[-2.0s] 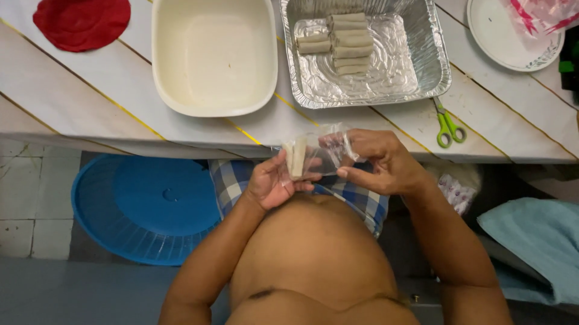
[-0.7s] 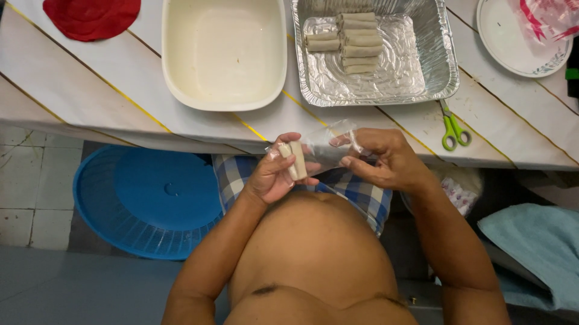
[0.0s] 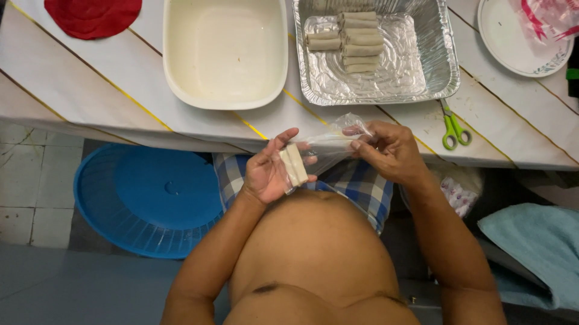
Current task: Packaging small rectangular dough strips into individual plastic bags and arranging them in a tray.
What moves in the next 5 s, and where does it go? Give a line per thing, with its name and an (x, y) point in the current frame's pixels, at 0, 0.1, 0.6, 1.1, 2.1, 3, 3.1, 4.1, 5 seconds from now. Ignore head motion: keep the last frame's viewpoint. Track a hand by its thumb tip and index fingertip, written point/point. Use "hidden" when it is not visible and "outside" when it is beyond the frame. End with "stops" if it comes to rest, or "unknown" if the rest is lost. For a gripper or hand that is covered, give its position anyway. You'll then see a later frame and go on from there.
clear plastic bag with dough rolls: (317, 153) (318, 151) (308, 149) (313, 153) (305, 131) (315, 124) (313, 123) stops
left hand: (271, 140)/(296, 130) (275, 150)/(294, 128) (282, 150)/(288, 127) (272, 138)/(286, 132) (286, 141)/(263, 105) (292, 138)/(289, 116) (292, 137)/(288, 115) (289, 128)/(281, 105) (292, 134)/(283, 109)
right hand: (350, 143)/(350, 146) (348, 143)/(353, 147) (344, 152)/(348, 155) (349, 155)/(353, 157) (342, 149)/(350, 112) (374, 131)/(375, 114) (384, 118)/(385, 104) (379, 27)/(377, 18) (368, 52)/(372, 26)

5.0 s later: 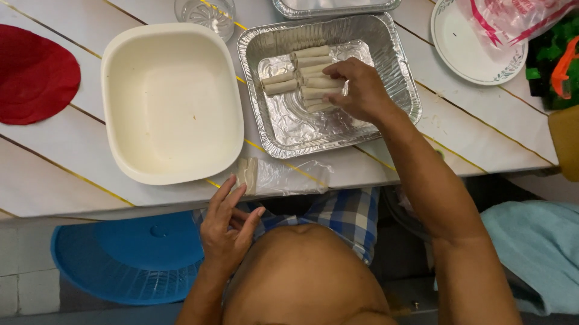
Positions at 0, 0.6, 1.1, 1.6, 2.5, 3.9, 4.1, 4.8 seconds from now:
pale dough roll: (323, 82) (329, 84) (326, 81) (356, 75) (340, 116) hidden (343, 110) (343, 110)
pale dough roll: (319, 93) (319, 93) (319, 93) (319, 93) (319, 93) (346, 113) (347, 121) (358, 118)
left hand: (260, 209)/(244, 190) (262, 211)/(249, 191) (245, 206)/(229, 186) (237, 210)/(222, 190) (253, 207)/(239, 186) (262, 208)/(250, 186) (269, 208)/(257, 185) (279, 199)/(267, 178)
right hand: (328, 100)/(327, 74) (329, 103)/(333, 82) (341, 81)/(338, 75) (368, 74)/(367, 65) (353, 114)/(345, 95) (358, 119)/(355, 114) (352, 123)/(352, 117) (396, 112)/(383, 90)

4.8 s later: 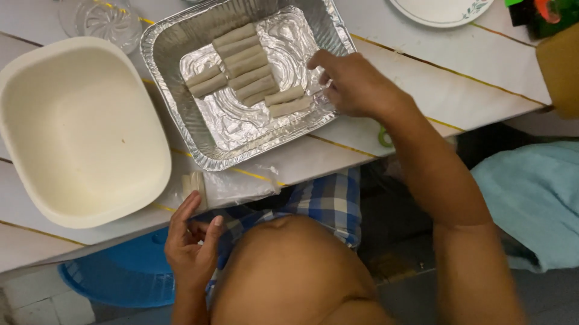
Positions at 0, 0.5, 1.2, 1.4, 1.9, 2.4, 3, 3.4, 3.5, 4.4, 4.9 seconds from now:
left hand: (215, 219)/(197, 200) (221, 214)/(202, 192) (216, 216)/(195, 195) (213, 214)/(193, 193) (204, 214)/(183, 195) (200, 217)/(179, 198) (187, 222)/(164, 203) (179, 221)/(155, 203) stops
right hand: (329, 93)/(310, 69) (315, 99)/(296, 73) (330, 89)/(303, 63) (332, 84)/(311, 55) (303, 105)/(289, 99) (292, 111)/(290, 106) (286, 64)/(281, 55) (279, 60)/(272, 49) (279, 61)/(270, 50) (248, 72)/(243, 61) (244, 69)/(246, 60)

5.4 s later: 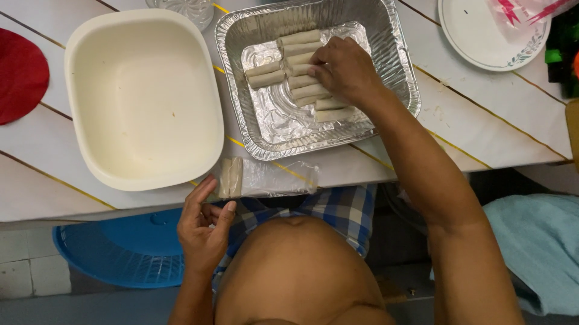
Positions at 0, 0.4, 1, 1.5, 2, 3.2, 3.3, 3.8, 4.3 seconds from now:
pale dough roll: (305, 70) (325, 50) (362, 157) (329, 186) (315, 183) (295, 182) (295, 182) (293, 184) (283, 180)
left hand: (230, 206)/(213, 184) (231, 205)/(214, 184) (279, 223)/(273, 200) (318, 224)/(324, 214) (314, 224)/(313, 203) (306, 206)/(293, 202) (307, 203)/(294, 199) (300, 204)/(297, 206) (297, 215)/(294, 217)
right hand: (310, 69)/(314, 65) (331, 49)/(329, 58) (368, 167)/(362, 154) (334, 201)/(330, 187) (318, 197)/(315, 184) (307, 195)/(307, 184) (304, 197)/(300, 185) (301, 203)/(298, 183) (298, 197)/(295, 182)

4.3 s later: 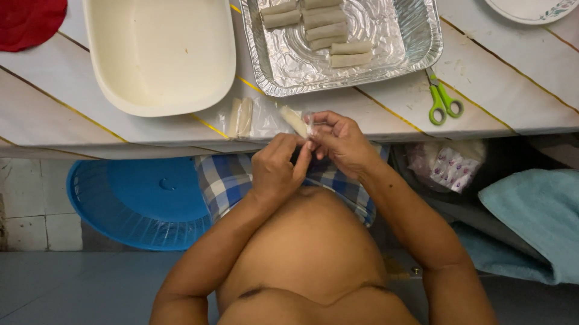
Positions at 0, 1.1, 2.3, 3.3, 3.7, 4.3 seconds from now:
clear plastic bag with dough rolls: (267, 120) (269, 129) (268, 129) (268, 130) (273, 128) (274, 131)
pale dough roll: (295, 122) (277, 135) (260, 131) (256, 136) (266, 134) (259, 135)
left hand: (308, 144)/(304, 146) (317, 171)/(313, 173) (312, 174)/(308, 174) (310, 169)/(306, 174) (256, 159)/(234, 139) (266, 146)/(237, 118)
right hand: (310, 133)/(307, 120) (294, 134)/(297, 116) (278, 129)/(284, 118) (282, 124)/(287, 121) (292, 120)/(291, 116) (276, 124)/(279, 121)

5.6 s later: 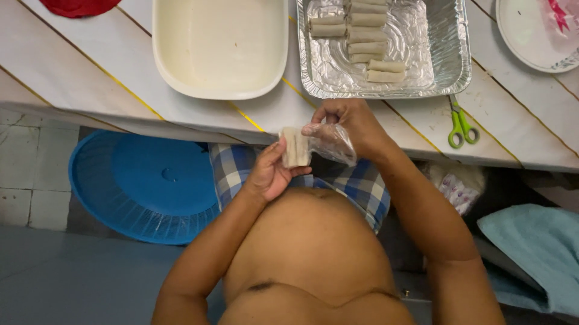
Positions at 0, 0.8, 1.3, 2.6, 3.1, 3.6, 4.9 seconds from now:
clear plastic bag with dough rolls: (312, 146) (310, 150) (313, 153) (302, 140) (302, 135) (304, 132) (304, 125)
pale dough roll: (302, 148) (294, 153) (294, 158) (285, 146) (284, 142) (286, 138) (287, 131)
left hand: (283, 140)/(296, 140) (279, 160)/(293, 118) (279, 169)/(301, 134) (290, 147)/(290, 132) (287, 144)/(286, 129) (289, 138)/(288, 126) (290, 131)/(290, 120)
right hand: (308, 135)/(314, 128) (316, 130)/(314, 121) (312, 139)/(312, 127) (439, 81)/(446, 70) (444, 52)/(451, 37) (452, 33)/(460, 18) (436, 36)/(431, 22)

